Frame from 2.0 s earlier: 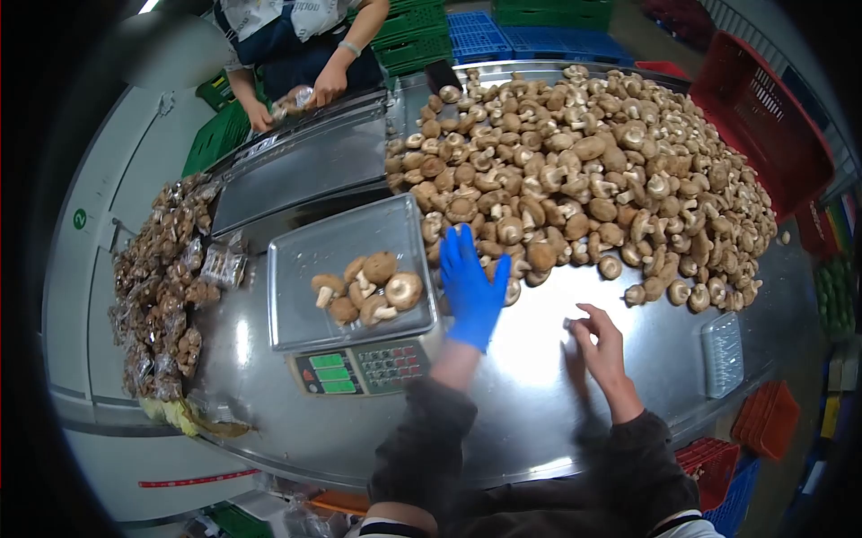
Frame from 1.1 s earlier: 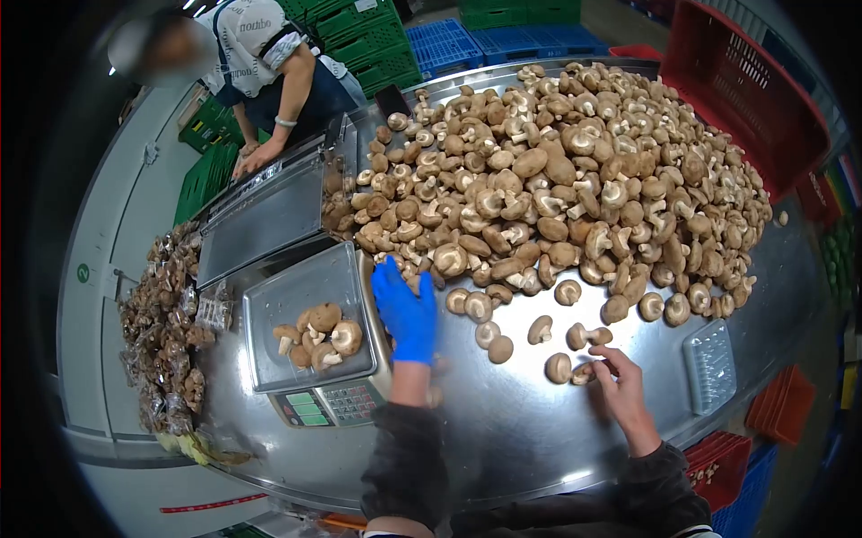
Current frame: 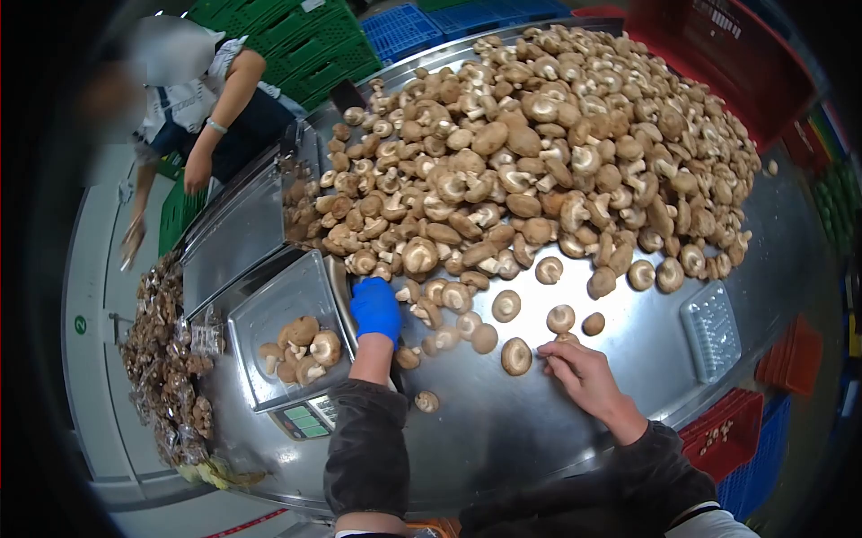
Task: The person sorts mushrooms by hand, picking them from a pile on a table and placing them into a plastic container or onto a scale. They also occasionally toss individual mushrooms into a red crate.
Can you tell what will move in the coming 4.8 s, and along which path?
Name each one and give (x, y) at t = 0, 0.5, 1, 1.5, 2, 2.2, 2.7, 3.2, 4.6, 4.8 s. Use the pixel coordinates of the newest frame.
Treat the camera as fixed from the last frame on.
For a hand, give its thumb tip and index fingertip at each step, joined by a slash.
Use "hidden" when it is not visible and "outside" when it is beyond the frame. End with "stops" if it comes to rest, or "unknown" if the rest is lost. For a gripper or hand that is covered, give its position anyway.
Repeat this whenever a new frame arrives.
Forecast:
clear plastic tray: (710, 331) (710, 331) (710, 331) (710, 331) (710, 331) (709, 324) (659, 393) (506, 421) (418, 341) (346, 336)
small brown mushroom: (550, 366) (550, 382) (550, 398) (724, 440) hidden hidden hidden hidden hidden hidden
bunch of brown mushrooms: hidden hidden hidden hidden hidden hidden hidden (473, 325) (413, 342) (340, 338)
left hand: (382, 294)/(379, 292) (452, 334)/(441, 309) (430, 358)/(390, 338) (455, 361)/(428, 333) (481, 381)/(464, 352) (480, 391)/(465, 363) (547, 411)/(533, 369) (464, 439)/(466, 430) (386, 391)/(381, 358) (327, 387)/(320, 357)
right hand: (555, 361)/(545, 351) (543, 381)/(538, 358) (556, 400)/(547, 384) (734, 443)/(726, 431) (721, 370)/(746, 352) (703, 366)/(737, 333) (656, 423)/(687, 372) (549, 439)/(551, 411) (490, 357)/(485, 327) (408, 354)/(408, 323)

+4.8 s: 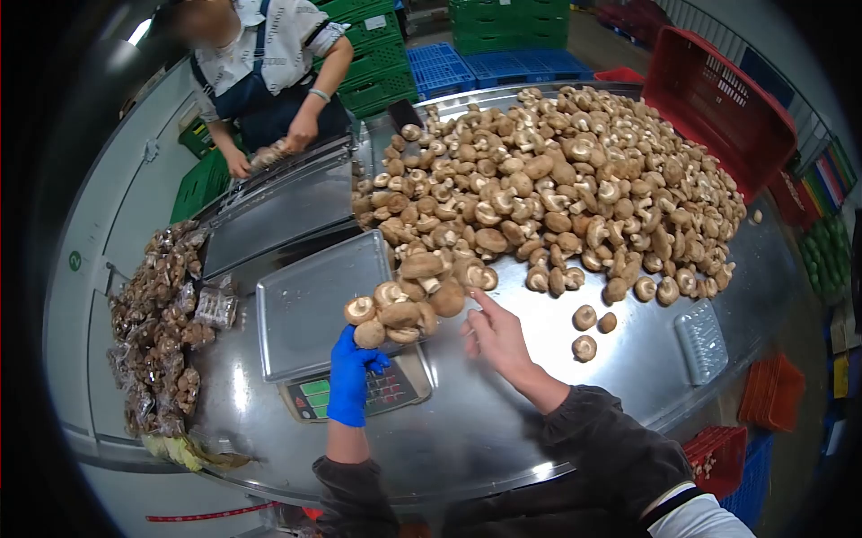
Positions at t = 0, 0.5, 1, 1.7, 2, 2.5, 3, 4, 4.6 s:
clear plastic tray: (408, 300) (336, 309) (334, 320) (337, 316) (337, 315) (341, 312) (249, 213) stops
bunch of brown mushrooms: (405, 299) (336, 308) (332, 320) (337, 316) (335, 315) (339, 312) (248, 213) stops
brown mushroom with white stem: hidden hidden (339, 274) (513, 309) stops
left hand: (373, 351)/(369, 323) (316, 349)/(311, 328) (315, 357)/(291, 330) (272, 338)/(260, 323) (314, 319)/(289, 298) (323, 310)/(305, 291) (273, 323)/(277, 306) (440, 380)/(425, 350) (480, 404)/(473, 378)
right hand: (472, 315)/(470, 293) (392, 323)/(396, 290) (349, 287)/(341, 263) (443, 317)/(447, 275) (349, 325)/(348, 272) (349, 313)/(354, 269) (547, 359)/(548, 339) (696, 364)/(721, 333) (695, 362)/(722, 333)

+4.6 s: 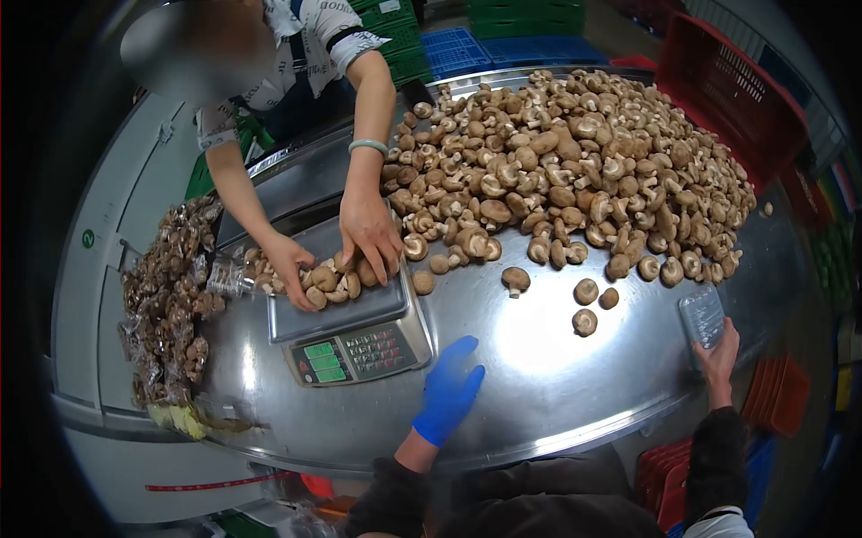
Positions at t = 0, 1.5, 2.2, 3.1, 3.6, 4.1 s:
clear plastic tray: (703, 320) (594, 354) (583, 261) (414, 265) (341, 284) (341, 283)
bunch of brown mushrooms: hidden hidden (583, 245) (412, 262) (340, 282) (340, 282)
left hand: (476, 368)/(469, 341) (562, 353)/(561, 348) (553, 248)/(553, 243) (370, 297)/(369, 284) (308, 313)/(307, 302) (275, 308)/(272, 297)
right hand: (698, 347)/(726, 318) (627, 350)/(623, 339) (618, 257)/(616, 247) (462, 274)/(469, 250) (430, 268)/(430, 252) (509, 296)/(519, 273)

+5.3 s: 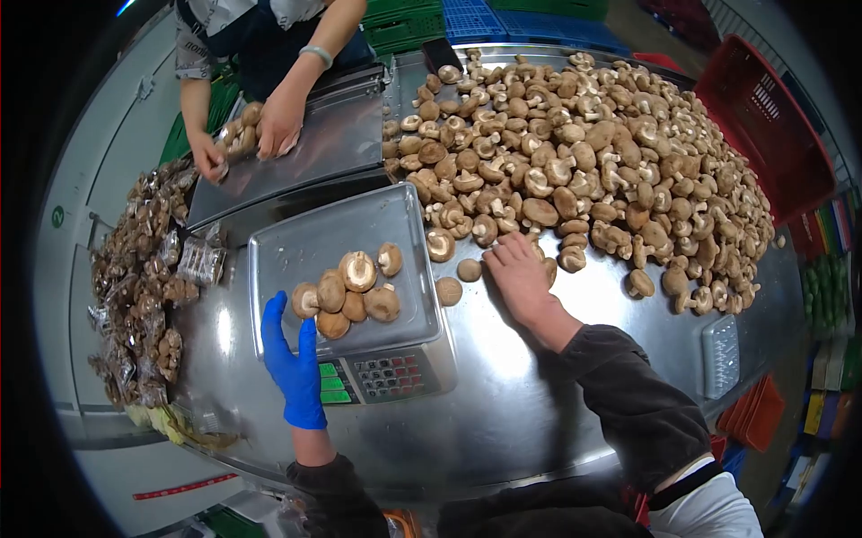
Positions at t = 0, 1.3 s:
left hand: (308, 322)/(279, 297) (459, 382)/(414, 332)
right hand: (499, 271)/(490, 251) (462, 279)/(460, 250)

